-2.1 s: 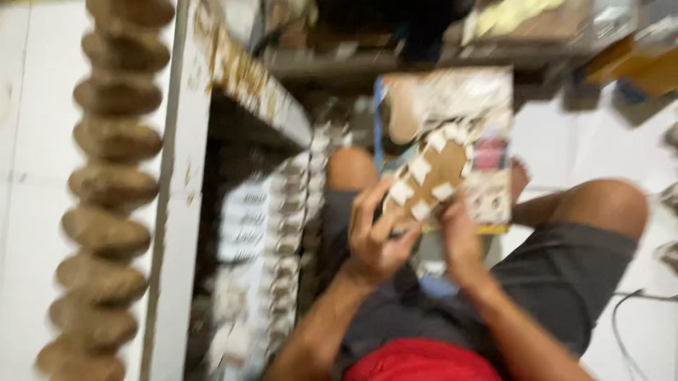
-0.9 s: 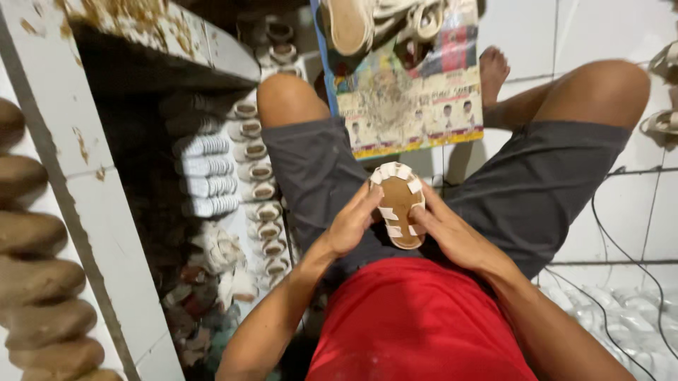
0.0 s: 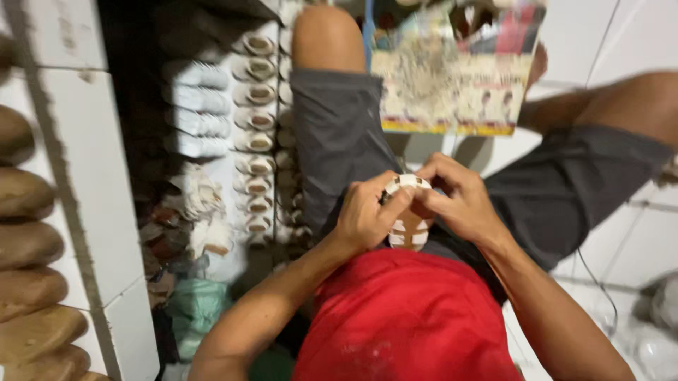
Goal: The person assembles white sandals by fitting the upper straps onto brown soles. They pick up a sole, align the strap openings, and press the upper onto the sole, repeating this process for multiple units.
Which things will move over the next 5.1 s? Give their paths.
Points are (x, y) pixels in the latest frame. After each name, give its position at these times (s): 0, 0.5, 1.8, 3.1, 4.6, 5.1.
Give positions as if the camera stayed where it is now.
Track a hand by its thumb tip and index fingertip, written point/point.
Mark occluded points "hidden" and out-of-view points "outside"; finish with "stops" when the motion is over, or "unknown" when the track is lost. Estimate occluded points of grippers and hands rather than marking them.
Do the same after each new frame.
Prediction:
white strapped sandal on a last: (408, 212) (356, 77) outside (270, 278) (245, 342) hidden
brown wooden shoe last: hidden hidden outside outside outside (124, 342)
brown wooden shoe last: hidden hidden outside outside outside (193, 286)
left hand: (410, 186)/(410, 180) (307, 42)/(377, 5) (101, 364)/(48, 337) (266, 281)/(255, 296) outside unknown
right hand: (416, 191)/(413, 182) (445, 161)/(466, 104) (419, 32)/(417, 21) (488, 102)/(493, 88) (415, 96)/(409, 79) (451, 98)/(450, 77)

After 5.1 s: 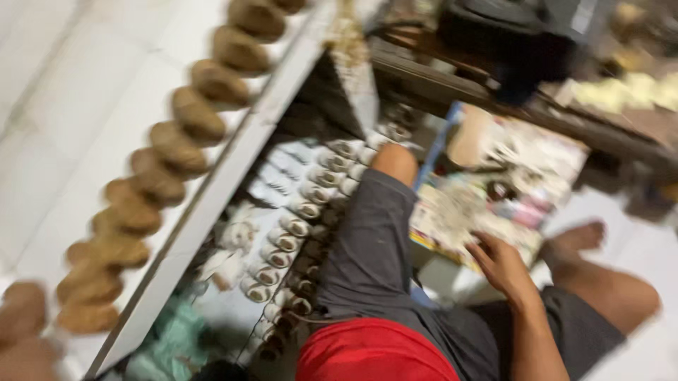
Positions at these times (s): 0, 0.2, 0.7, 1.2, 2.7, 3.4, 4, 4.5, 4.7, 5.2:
brown wooden shoe last: (183, 290) (255, 266) (432, 207) (452, 208) hidden (444, 204) stops
brown wooden shoe last: (231, 285) (300, 270) (461, 234) (485, 253) (481, 208) (418, 201) (499, 234) (502, 234) (499, 232) (454, 231)
white-edged insole: hidden hidden hidden hidden hidden (437, 188) (518, 196) (517, 192) (512, 190) (471, 201)
right hand: (468, 245)/(472, 232) (472, 250)/(476, 237) (475, 241)/(465, 222) (506, 234)/(501, 226) (478, 235)/(514, 207) (426, 247)/(436, 251) (497, 273)/(531, 255) (499, 276)/(533, 259) (495, 269)/(528, 252) (509, 150)/(578, 133)

